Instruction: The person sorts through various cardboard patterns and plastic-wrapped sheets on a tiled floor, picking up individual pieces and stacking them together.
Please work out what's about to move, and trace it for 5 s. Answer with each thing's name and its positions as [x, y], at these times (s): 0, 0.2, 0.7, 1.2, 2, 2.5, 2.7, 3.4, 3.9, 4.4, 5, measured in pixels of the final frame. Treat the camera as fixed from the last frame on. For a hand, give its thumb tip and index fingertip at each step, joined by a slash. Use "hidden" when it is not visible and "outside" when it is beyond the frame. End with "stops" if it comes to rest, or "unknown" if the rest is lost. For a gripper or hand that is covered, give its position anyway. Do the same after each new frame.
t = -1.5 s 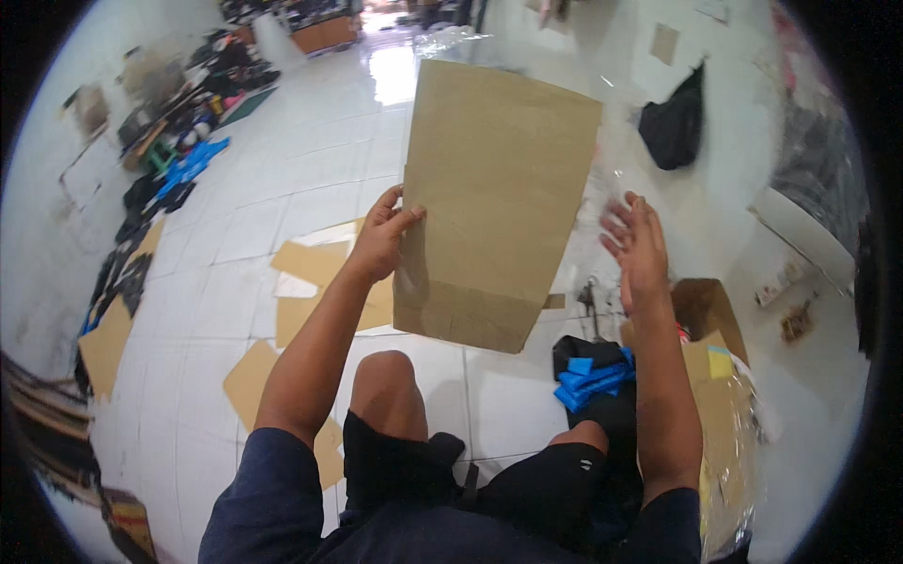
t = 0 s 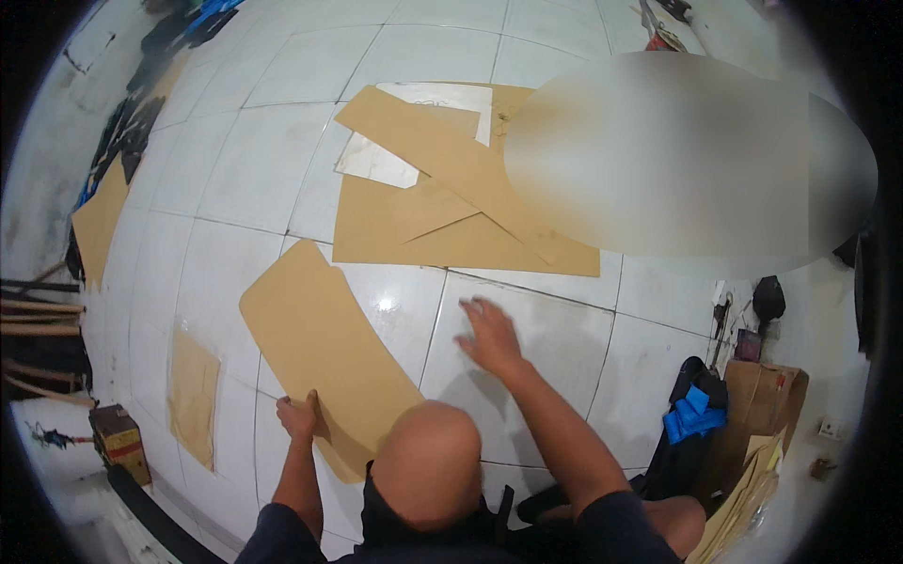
stack of angular tan and white cardboard patterns: [449, 186] [449, 186] [486, 252] [526, 264] [715, 360] hidden hidden outside stops
stack of rounded cardboard sheets: [332, 360] [335, 341] [335, 341] [335, 341] [335, 341] [335, 341] [335, 341] [335, 341] [345, 354] [357, 348] [370, 343]
left hand: [315, 396]/[286, 399] [312, 371]/[286, 369] [376, 250]/[336, 250] [358, 242]/[353, 234] [498, 291]/[496, 253] [742, 425]/[756, 403] [756, 446]/[764, 429] [425, 248]/[404, 227] [324, 390]/[291, 398] [342, 384]/[319, 393] [361, 381]/[328, 387]
right hand: [461, 337]/[468, 304] [516, 264]/[533, 228] [550, 334]/[573, 311] [582, 353]/[593, 354] [730, 475]/[741, 460] outside outside unknown

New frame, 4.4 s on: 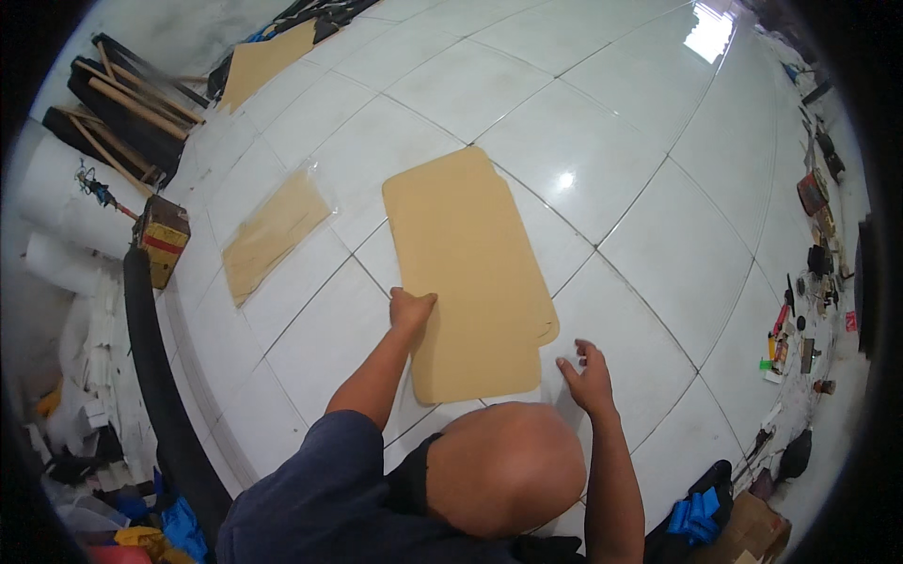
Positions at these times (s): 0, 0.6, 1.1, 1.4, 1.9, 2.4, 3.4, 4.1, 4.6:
cardboard pieces in clear plastic bag: [275, 234] [275, 234] [275, 234] [275, 234] [275, 234] [275, 234] [414, 217] [559, 264] [561, 256]
stack of rounded cardboard sheets: [468, 275] [487, 275] [502, 275] [500, 267] [495, 275] [555, 287] hidden hidden hidden
left hand: [436, 297]/[405, 296] [458, 302]/[420, 293] [467, 289]/[465, 284] [475, 293]/[479, 290] [490, 313]/[509, 318] [368, 255]/[350, 236] [478, 249]/[477, 228] [475, 299]/[472, 282] [395, 346]/[375, 330]
right hand: [561, 363]/[581, 346] [557, 340]/[575, 332] [581, 349]/[601, 343] [569, 356]/[572, 352] [566, 345]/[567, 334] [650, 361]/[651, 350] unknown

